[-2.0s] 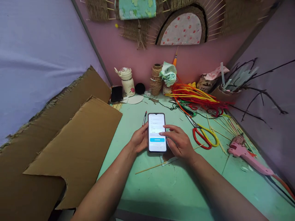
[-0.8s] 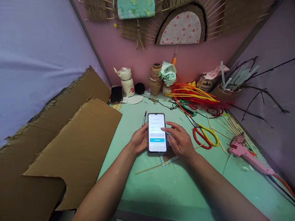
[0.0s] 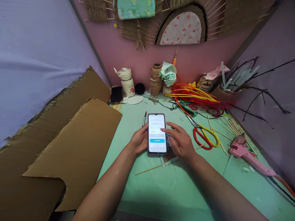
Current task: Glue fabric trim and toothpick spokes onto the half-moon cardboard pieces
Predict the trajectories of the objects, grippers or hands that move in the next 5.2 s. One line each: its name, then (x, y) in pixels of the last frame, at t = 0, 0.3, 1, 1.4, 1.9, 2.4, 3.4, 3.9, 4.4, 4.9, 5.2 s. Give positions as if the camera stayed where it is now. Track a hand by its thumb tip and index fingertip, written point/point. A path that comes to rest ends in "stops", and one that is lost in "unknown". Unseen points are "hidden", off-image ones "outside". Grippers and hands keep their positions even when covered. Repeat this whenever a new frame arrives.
right hand: (170, 137)/(161, 130) (169, 136)/(161, 130) (169, 135)/(161, 128) (167, 139)/(159, 133) (169, 138)/(160, 131) (169, 136)/(161, 129) (168, 139)/(160, 131) (169, 144)/(158, 137) (169, 136)/(163, 123) (169, 134)/(166, 121) (170, 134)/(165, 123)

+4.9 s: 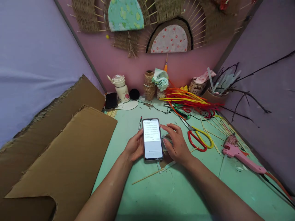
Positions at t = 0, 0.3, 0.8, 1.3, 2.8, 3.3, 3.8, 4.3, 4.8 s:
right hand: (164, 139)/(160, 126) (165, 139)/(159, 128) (166, 139)/(160, 130) (166, 138)/(160, 127) (165, 138)/(159, 128) (167, 140)/(158, 136) (167, 137)/(160, 129) (168, 138)/(160, 135) (169, 137)/(161, 132)

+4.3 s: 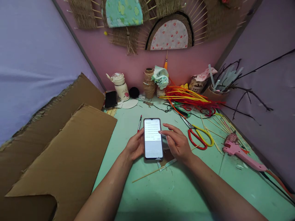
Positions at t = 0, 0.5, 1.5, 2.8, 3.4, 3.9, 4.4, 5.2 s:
smartphone with lit screen: (153, 139) (153, 139) (153, 140) (153, 140) (152, 138) (135, 134) (120, 130) (124, 125)
right hand: (168, 137)/(160, 133) (169, 136)/(161, 130) (168, 135)/(160, 129) (168, 135)/(160, 128) (172, 136)/(163, 138) (188, 136)/(175, 138) (197, 150)/(186, 152) (200, 167)/(194, 163)

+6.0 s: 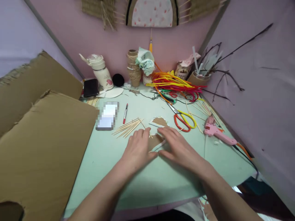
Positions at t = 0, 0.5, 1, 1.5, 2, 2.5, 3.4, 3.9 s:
smartphone with lit screen: (107, 116) (107, 116) (107, 116) (107, 116) (108, 110) (132, 143) (133, 150) (128, 153)
left hand: (155, 149)/(151, 129) (145, 152)/(154, 133) (148, 148)/(155, 134) (127, 123)/(124, 113) (113, 116)/(103, 108) (138, 156)/(119, 136) (137, 163)/(120, 145) (132, 164)/(113, 148)
right hand: (162, 149)/(156, 131) (156, 127)/(149, 120) (160, 127)/(154, 125) (163, 127)/(157, 126) (161, 133)/(157, 136) (137, 141)/(134, 134) (141, 137)/(136, 139) (132, 142)/(131, 142)

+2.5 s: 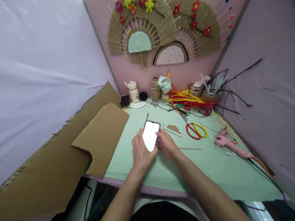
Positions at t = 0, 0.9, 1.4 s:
smartphone with lit screen: (150, 136) (151, 141) (147, 142)
left hand: (154, 146)/(143, 129) (153, 151)/(143, 134) (149, 151)/(139, 136)
right hand: (154, 133)/(152, 130) (156, 133)/(153, 135) (150, 135)/(149, 136)

